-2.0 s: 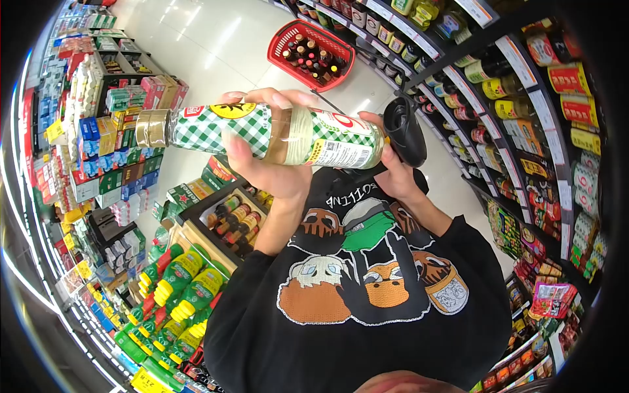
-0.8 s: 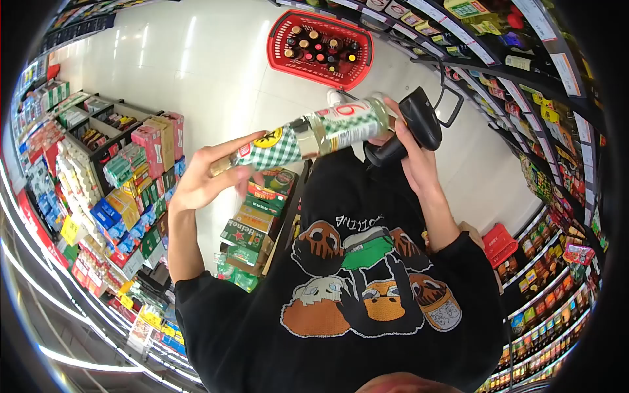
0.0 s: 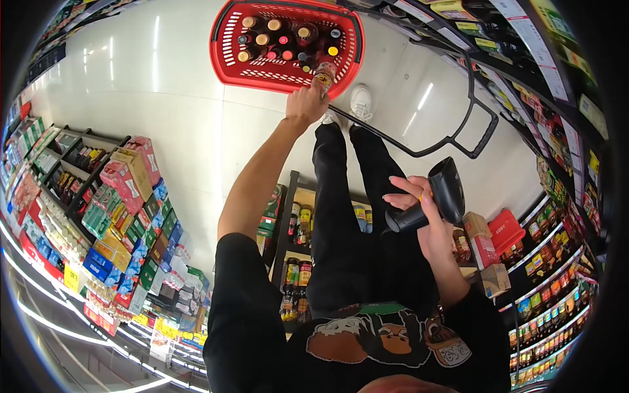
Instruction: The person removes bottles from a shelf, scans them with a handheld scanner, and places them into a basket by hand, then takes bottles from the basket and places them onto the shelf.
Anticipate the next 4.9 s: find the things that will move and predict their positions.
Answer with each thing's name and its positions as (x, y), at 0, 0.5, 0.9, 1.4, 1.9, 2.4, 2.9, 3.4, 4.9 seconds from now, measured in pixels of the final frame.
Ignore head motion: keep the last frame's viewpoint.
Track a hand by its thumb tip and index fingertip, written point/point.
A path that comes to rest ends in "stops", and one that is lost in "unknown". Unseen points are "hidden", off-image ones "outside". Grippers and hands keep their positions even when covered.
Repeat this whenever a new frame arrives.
clear rice vinegar bottle with green checkered label: (323, 77) (326, 69) stops
black handheld barcode scanner: (437, 198) (429, 182) (427, 173) (424, 168) (421, 169) (406, 211) (429, 258) (461, 289) hidden
left hand: (326, 95)/(315, 84) (331, 83)/(320, 76) (334, 78)/(323, 73) (334, 71)/(323, 67) (336, 69)/(324, 66) (328, 75)/(314, 70) (384, 202)/(368, 199) (426, 337)/(412, 321) (304, 311)/(305, 297)
right hand: (424, 195)/(410, 175) (417, 182)/(403, 167) (415, 173)/(402, 161) (414, 170)/(401, 158) (410, 169)/(400, 158) (382, 229)/(383, 206) (421, 276)/(429, 250) (457, 303)/(469, 275) (350, 312)/(349, 291)

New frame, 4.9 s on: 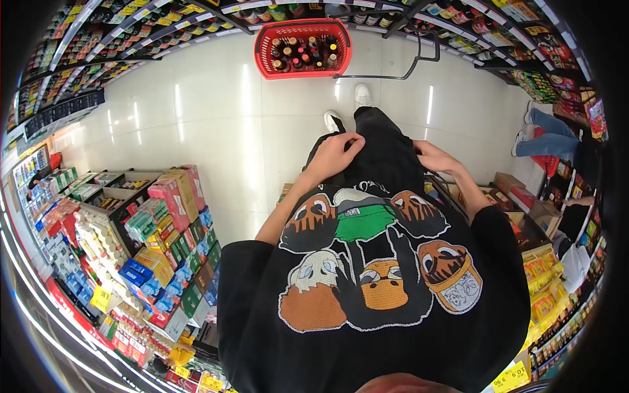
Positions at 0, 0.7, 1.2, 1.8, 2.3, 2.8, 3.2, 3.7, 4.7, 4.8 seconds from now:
left hand: (361, 143)/(359, 141) (372, 118)/(371, 118) (399, 96)/(394, 99) (393, 98)/(389, 100) (355, 96)/(352, 97) (338, 61)/(326, 56) (340, 50)/(329, 50) (337, 50)/(329, 53) (338, 37)/(327, 36) (338, 39)/(328, 41)
right hand: (404, 159)/(395, 146) (420, 145)/(416, 123) (430, 122)/(423, 112) (441, 125)/(431, 113) (400, 59)/(397, 58) (348, 68)/(346, 70) (355, 61)/(352, 64) stops

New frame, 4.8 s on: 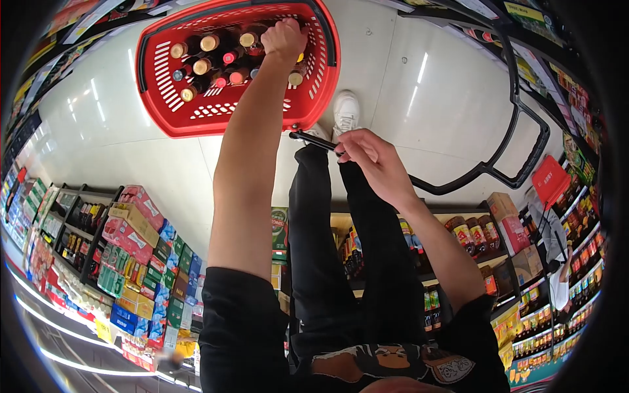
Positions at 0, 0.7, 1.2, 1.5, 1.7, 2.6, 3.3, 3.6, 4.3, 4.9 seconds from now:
dark vinegar bottle with black cap and yellow label: hidden (273, 37) (255, 66) (226, 173) (212, 283) hidden hidden hidden hidden hidden
left hand: (310, 28)/(289, 29) (285, 32)/(268, 30) (230, 84)/(223, 79) (169, 234)/(169, 203) (177, 333)/(156, 305) unknown
right hand: (348, 142)/(339, 142) (335, 80)/(319, 77) (321, 62)/(313, 66) (299, 81)/(258, 113) (249, 194)/(246, 220) unknown

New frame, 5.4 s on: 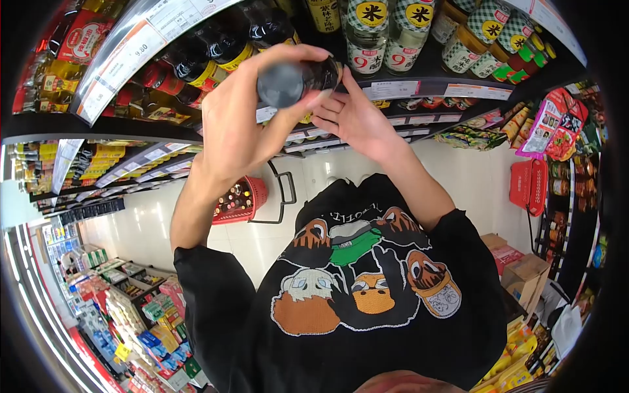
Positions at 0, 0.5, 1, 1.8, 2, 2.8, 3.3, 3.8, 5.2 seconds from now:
dark vinegar bottle with black cap and yellow label: (307, 79) (320, 53) (324, 50) (328, 49) (327, 48) (329, 48) (329, 49) (330, 43) hidden
left hand: (305, 89)/(302, 50) (324, 49)/(309, 16) (317, 19)/(281, 7) outside outside outside outside (344, 121)/(322, 90) (220, 259)/(223, 262)
right hand: (349, 67)/(312, 93) (351, 62)/(311, 78) (354, 64)/(311, 74) (351, 65)/(324, 72) (352, 64)/(324, 70) (350, 59)/(318, 65) (349, 61)/(318, 68) (356, 99)/(334, 104) (240, 235)/(239, 238)

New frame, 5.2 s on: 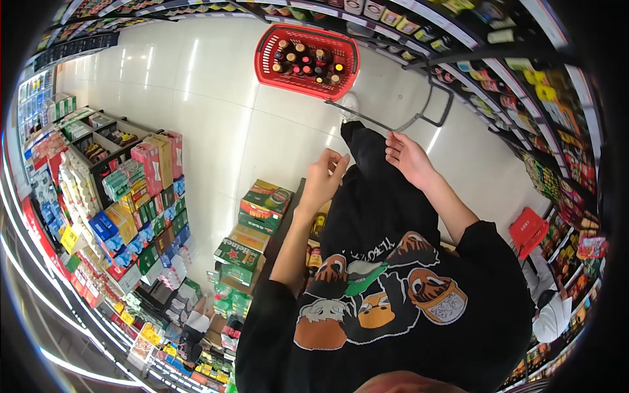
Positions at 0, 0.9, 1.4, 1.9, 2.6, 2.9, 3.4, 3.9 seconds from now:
amber cooking wine bottle with yellow cap: (337, 68) (337, 68) (337, 64) (333, 61) (330, 57) (325, 54) (307, 68) (291, 66)
left hand: (348, 159)/(341, 163) (346, 73)/(335, 66) (340, 69)/(335, 67) (337, 67)/(329, 69) (332, 61)/(325, 62) (323, 60)/(318, 62) (282, 74)/(285, 75) (262, 53)/(271, 55)
right hand: (396, 135)/(388, 138) (343, 77)/(342, 79) (350, 78)/(347, 81) (350, 79)/(348, 83) (343, 72)/(341, 75) (342, 61)/(342, 70) (334, 50)/(326, 59) (334, 67)/(326, 72)

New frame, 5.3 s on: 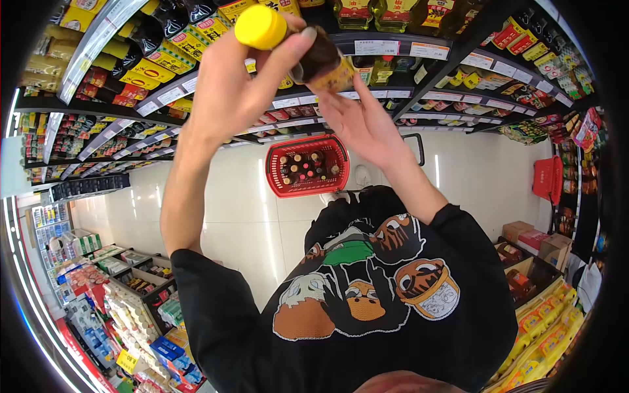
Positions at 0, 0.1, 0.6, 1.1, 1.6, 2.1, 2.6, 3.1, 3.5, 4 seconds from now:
amber cooking wine bottle with yellow cap: (313, 57) (316, 40) (315, 9) (317, 1) outside outside outside outside stops
left hand: (295, 46)/(295, 31) (305, 22)/(301, 2) outside outside outside outside outside outside outside outside
right hand: (359, 76)/(318, 89) (358, 55)/(314, 67) (337, 21)/(305, 26) (338, 14)/(307, 23) (334, 13)/(302, 19) (332, 11)/(302, 18) (332, 14)/(317, 21) outside outside outside

